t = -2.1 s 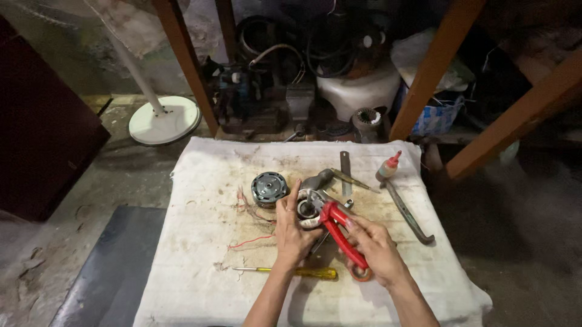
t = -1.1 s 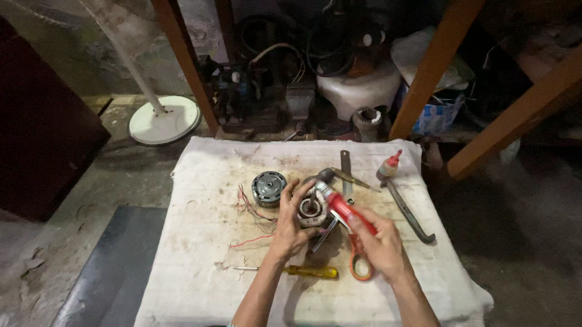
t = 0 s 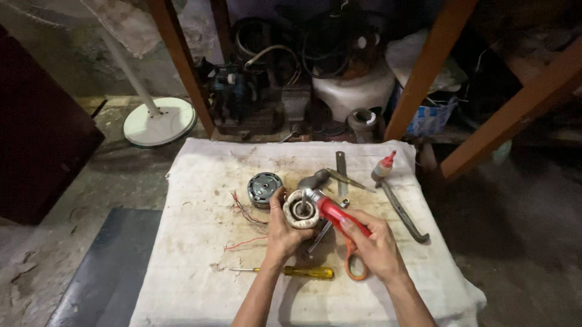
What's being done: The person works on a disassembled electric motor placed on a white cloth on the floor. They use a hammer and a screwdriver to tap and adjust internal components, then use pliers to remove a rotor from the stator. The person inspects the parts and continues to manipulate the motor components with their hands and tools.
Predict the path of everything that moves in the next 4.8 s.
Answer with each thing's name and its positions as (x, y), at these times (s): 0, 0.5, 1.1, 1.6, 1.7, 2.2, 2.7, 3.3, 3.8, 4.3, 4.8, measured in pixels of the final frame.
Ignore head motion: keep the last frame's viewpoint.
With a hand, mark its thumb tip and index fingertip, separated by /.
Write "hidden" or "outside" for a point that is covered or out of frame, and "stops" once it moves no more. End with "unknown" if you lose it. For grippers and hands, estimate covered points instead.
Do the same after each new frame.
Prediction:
red-handled pliers: (336, 214) (356, 206) (340, 211) (344, 188) (343, 184) (337, 188) (353, 214) (335, 204) (333, 198) (349, 205) (372, 215)
left hand: (318, 229)/(283, 185) (321, 226)/(289, 188) (318, 229)/(289, 190) (319, 228)/(290, 190) (319, 230)/(290, 190) (319, 229)/(291, 189) (322, 230)/(293, 190) (320, 231)/(296, 190) (319, 229)/(293, 191) (319, 229)/(293, 191) (322, 226)/(275, 184)
right hand: (346, 221)/(339, 213) (365, 213)/(359, 205) (341, 224)/(340, 211) (362, 190)/(352, 186) (364, 178)/(354, 178) (355, 178)/(348, 181) (369, 226)/(361, 197) (355, 212)/(336, 185) (358, 213)/(339, 184) (370, 221)/(355, 192) (329, 204)/(334, 180)

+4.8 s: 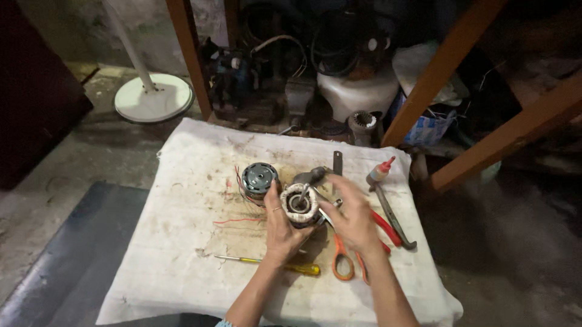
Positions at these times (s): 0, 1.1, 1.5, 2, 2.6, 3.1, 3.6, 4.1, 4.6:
left hand: (317, 225)/(272, 181) (316, 229)/(273, 187) (316, 222)/(270, 187) (312, 217)/(268, 186) (304, 220)/(275, 193) (315, 222)/(283, 191) (300, 208)/(282, 192) (312, 214)/(283, 191) (317, 224)/(283, 193)
right hand: (325, 204)/(333, 180) (300, 194)/(300, 188) (308, 162)/(301, 190) (318, 163)/(302, 187) (302, 165)/(293, 191) (300, 168)/(301, 196) (317, 179)/(297, 192) (322, 169)/(307, 197) (303, 157)/(304, 192)

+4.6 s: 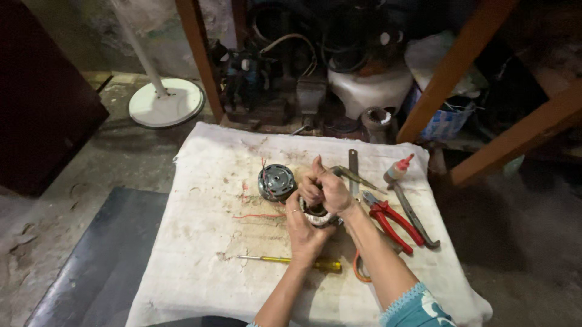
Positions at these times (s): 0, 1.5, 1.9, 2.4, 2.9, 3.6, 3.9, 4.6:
red-handled pliers: (389, 219) (389, 219) (389, 219) (389, 219) (385, 213) (349, 211) (343, 212) (357, 212)
left hand: (334, 222)/(300, 191) (319, 235)/(294, 214) (311, 214)/(311, 211) (318, 214)/(307, 223) (343, 226)/(301, 185) (337, 215)/(302, 182) stops
right hand: (322, 155)/(322, 191) (335, 201)/(339, 197) (332, 209)/(340, 196) (337, 209)/(340, 203) (390, 236)/(397, 204) (356, 220)/(348, 200) (348, 227)/(346, 208) (357, 229)/(358, 217)

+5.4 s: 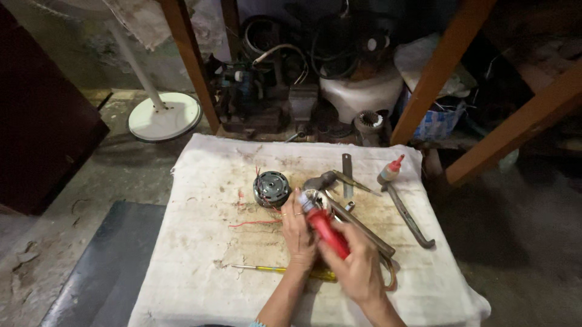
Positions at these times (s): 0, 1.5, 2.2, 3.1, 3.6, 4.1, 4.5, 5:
red-handled pliers: (324, 227) (359, 184) (338, 186) (360, 225) (339, 184) (336, 193) (347, 207) (336, 192)
left hand: (316, 217)/(295, 191) (332, 219)/(295, 190) (333, 221)/(298, 190) (332, 219)/(296, 190) (331, 219)/(295, 190) (331, 220)/(298, 189) (331, 216)/(295, 189) (332, 223)/(297, 190)
right hand: (320, 247)/(331, 227) (366, 205)/(359, 182) (365, 192)/(345, 183) (361, 229)/(369, 210) (351, 175)/(348, 166) (348, 187)/(343, 174) (344, 210)/(350, 190) (346, 189)/(339, 183)

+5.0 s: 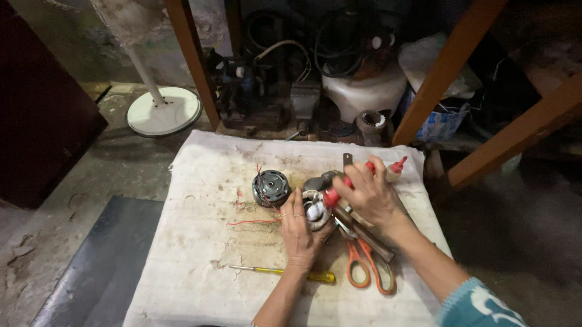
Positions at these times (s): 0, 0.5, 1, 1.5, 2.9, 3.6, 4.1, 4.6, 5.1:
red-handled pliers: (336, 193) (378, 207) (381, 223) stops
left hand: (332, 223)/(296, 189) (332, 219)/(292, 189) (329, 217)/(279, 191) (330, 222)/(277, 192) (324, 220)/(284, 191) (327, 228)/(283, 194) (303, 239)/(281, 206) (291, 244)/(285, 227) (294, 225)/(298, 218)
right hand: (347, 189)/(340, 183) (375, 223)/(394, 206) (324, 161)/(302, 186) (305, 167)/(304, 200) (321, 168)/(311, 196) (356, 181)/(325, 178) (301, 226)/(325, 193) (292, 233)/(324, 199) (311, 228)/(329, 198)

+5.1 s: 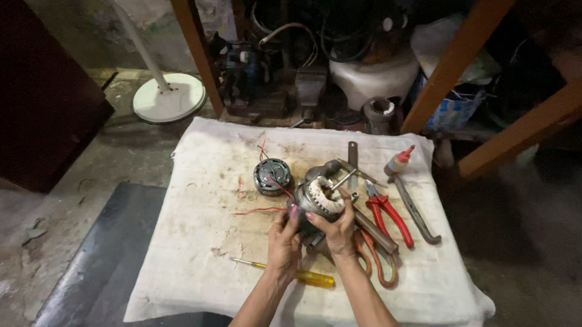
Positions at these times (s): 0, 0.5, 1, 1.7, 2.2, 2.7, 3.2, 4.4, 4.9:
electric motor body with white windings and shaft: (317, 203) (310, 201) (304, 204) (294, 209) (291, 210) (291, 214) (301, 211) stops
yellow-handled screwdriver: (298, 274) (298, 274) (298, 274) (298, 274) (303, 258) (351, 229) (334, 263) stops
left hand: (294, 213)/(298, 206) (304, 219)/(300, 198) (292, 219)/(290, 188) (270, 203)/(292, 194) (265, 205)/(280, 193) (263, 205)/(295, 196) (277, 200)/(299, 191) (282, 202)/(301, 193) (282, 203)/(302, 195)
right hand: (311, 217)/(330, 186) (316, 216)/(326, 188) (308, 221)/(316, 191) (291, 251)/(324, 220) (307, 266)/(313, 258) (353, 238)/(358, 221) (292, 239)/(316, 173) (294, 225)/(310, 180) (291, 227)/(309, 180)

